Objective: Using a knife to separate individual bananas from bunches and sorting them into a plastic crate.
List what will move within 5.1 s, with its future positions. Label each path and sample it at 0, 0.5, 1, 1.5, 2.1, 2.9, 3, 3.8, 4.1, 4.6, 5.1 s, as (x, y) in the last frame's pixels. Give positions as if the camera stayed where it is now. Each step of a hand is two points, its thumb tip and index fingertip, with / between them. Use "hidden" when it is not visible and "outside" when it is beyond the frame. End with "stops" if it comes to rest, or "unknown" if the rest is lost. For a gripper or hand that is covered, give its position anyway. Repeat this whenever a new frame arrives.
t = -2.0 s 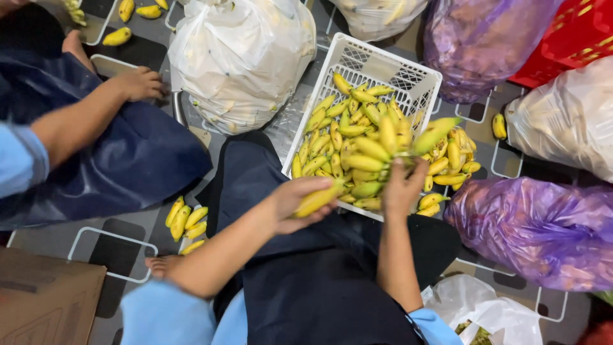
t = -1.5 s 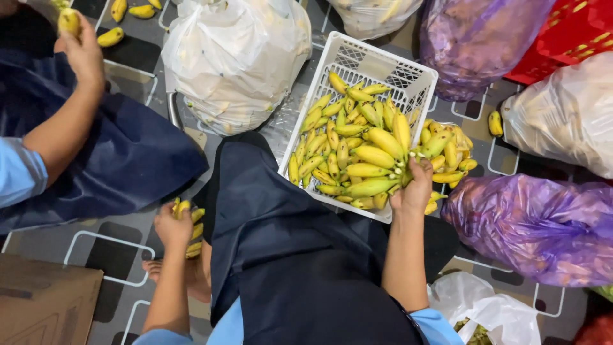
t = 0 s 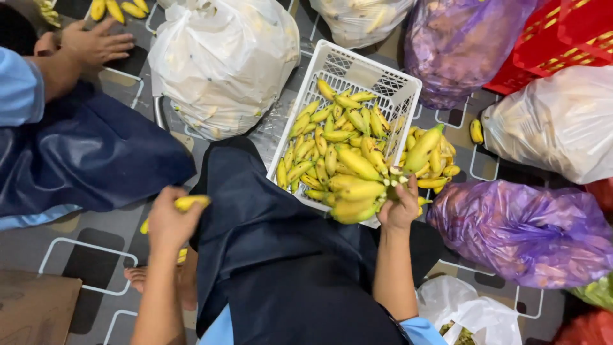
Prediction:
bunch of small bananas on a stalk: (375, 182) (409, 200) (472, 236) (434, 218) (406, 205) (390, 191) (384, 186) (386, 174) (402, 172) (366, 170) (347, 176)
small yellow banana: (192, 202) (177, 199) stops
small yellow banana: hidden hidden (349, 178) (335, 179) (265, 181) (160, 213) (165, 218) (178, 218) stops
left hand: (201, 206)/(184, 198) (232, 184)/(225, 173) (339, 171)/(341, 170) (329, 192)/(329, 170) (261, 167)/(279, 155) (173, 216)/(148, 206) (180, 226)/(156, 212) (356, 195)/(360, 186) (367, 195)/(370, 174) (353, 181)/(350, 162) (334, 174)/(334, 165)
right hand: (400, 187)/(404, 170) (423, 192)/(421, 168) (502, 243)/(496, 224) (461, 225)/(456, 207) (433, 211)/(432, 185) (416, 195)/(418, 178) (408, 190)/(408, 172) (413, 178)/(414, 184) (405, 180)/(418, 181) (336, 198)/(355, 173) (374, 187)/(384, 172)

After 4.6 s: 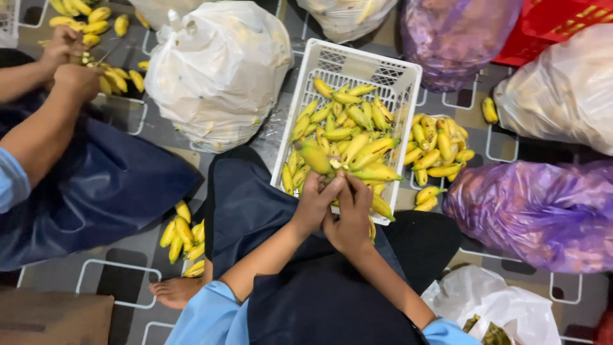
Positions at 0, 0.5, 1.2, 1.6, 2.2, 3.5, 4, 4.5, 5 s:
bunch of small bananas on a stalk: (352, 168) (338, 175) (319, 165) (301, 162) (308, 164) (324, 163) (302, 163) (280, 161) (299, 169)
small yellow banana: hidden hidden (334, 177) (271, 184) (197, 205) stops
small yellow banana: hidden hidden hidden hidden hidden (343, 185) (403, 144) (207, 222) (199, 229)
left hand: (341, 181)/(337, 161) (324, 174)/(324, 165) (333, 182)/(320, 167) (317, 175)/(304, 165) (300, 182)/(301, 178) (326, 171)/(314, 152) (305, 165)/(292, 152) (274, 161)/(278, 162) (291, 156)/(296, 165)
right hand: (325, 200)/(338, 174) (363, 184)/(370, 169) (314, 185)/(322, 188) (238, 195)/(249, 176) (280, 196)/(286, 194) (332, 194)/(342, 183) (385, 144)/(404, 142) (238, 228)/(230, 200) (313, 176)/(324, 158)

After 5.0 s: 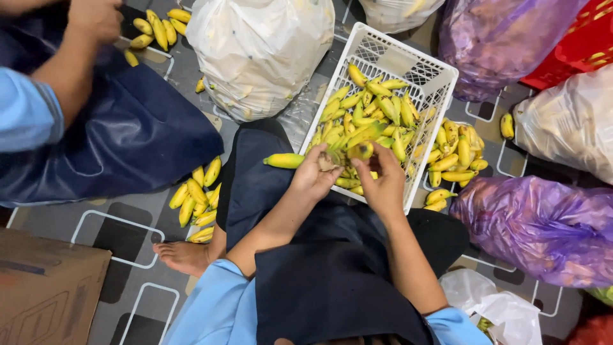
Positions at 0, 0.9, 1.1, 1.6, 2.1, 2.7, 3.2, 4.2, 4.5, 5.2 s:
bunch of small bananas on a stalk: (335, 151) (350, 161) (344, 162) (351, 180) (357, 187) (370, 159) (377, 163) (399, 147) (395, 148) (381, 147)
green-handled knife: hidden hidden hidden outside outside outside outside (418, 154) (502, 189) (447, 166)
left hand: (327, 137)/(329, 147) (340, 146)/(351, 139) (335, 150)/(350, 142) (338, 160)/(359, 150) (348, 190)/(359, 146) (373, 160)/(373, 137) (375, 171)/(378, 138) (395, 166)/(394, 130) (394, 164)/(387, 129) (376, 159)/(375, 132)
right hand: (352, 160)/(367, 143) (366, 197)/(371, 192) (371, 207)/(404, 184) (393, 208)/(406, 179) (388, 212)/(392, 204) outside outside (408, 184)/(420, 162) (448, 197)/(451, 183) (430, 182)/(437, 173)

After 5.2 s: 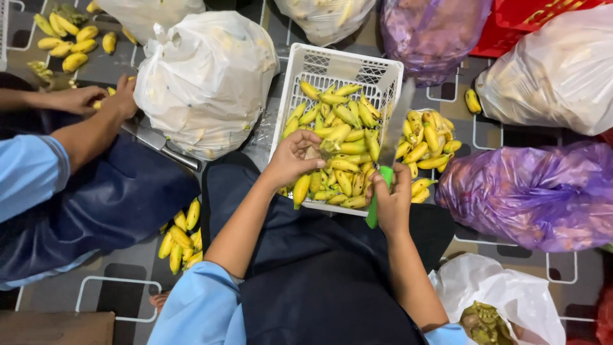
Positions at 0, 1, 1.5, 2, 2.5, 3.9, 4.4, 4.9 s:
bunch of small bananas on a stalk: (328, 153) (333, 168) (344, 154) (341, 156) (330, 149) (315, 149) (283, 153) (263, 156)
green-handled knife: (389, 156) (375, 169) (359, 159) (340, 153) (374, 138) (314, 147) (335, 154) (281, 153)
left hand: (326, 165)/(318, 140) (320, 179)/(314, 159) (325, 165)/(321, 150) (328, 166)/(327, 150) (313, 160)/(308, 144) (312, 163)/(295, 158) (276, 151)/(270, 155) (247, 148)/(247, 158)
right hand: (380, 175)/(384, 165) (370, 179)/(371, 176) (353, 191)/(368, 174) (340, 186)/(350, 180) (368, 168)/(366, 170) (322, 180)/(330, 176) (334, 178)/(337, 169) (293, 179)/(296, 166)

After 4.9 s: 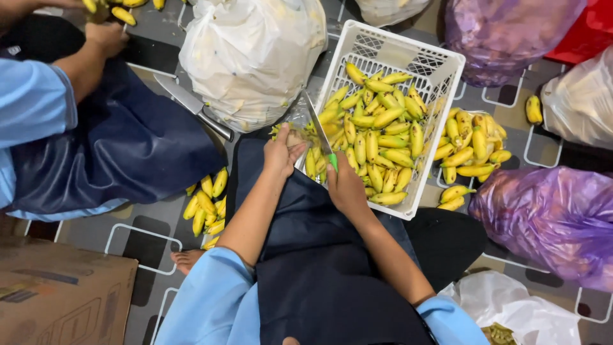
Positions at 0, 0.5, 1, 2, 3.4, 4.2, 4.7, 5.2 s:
bunch of small bananas on a stalk: (299, 134) (298, 138) (296, 141) (295, 137) (298, 135) (296, 135) (295, 134) (286, 137)
green-handled knife: (322, 136) (316, 133) (317, 131) (304, 135) (308, 128) (311, 129) (329, 127) (330, 133)
left hand: (285, 124)/(283, 134) (286, 126)/(287, 141) (286, 128)/(286, 142) (287, 130)/(286, 139) (290, 139)/(289, 130) (287, 139)/(287, 131) (288, 139)/(289, 132) (278, 143)/(281, 136)
right hand: (330, 166)/(334, 152) (322, 159)/(328, 147) (320, 152)/(328, 150) (317, 152)/(326, 151) (318, 153)/(323, 150) (317, 149)/(323, 151) (323, 151)/(330, 149) (331, 158)/(339, 154)

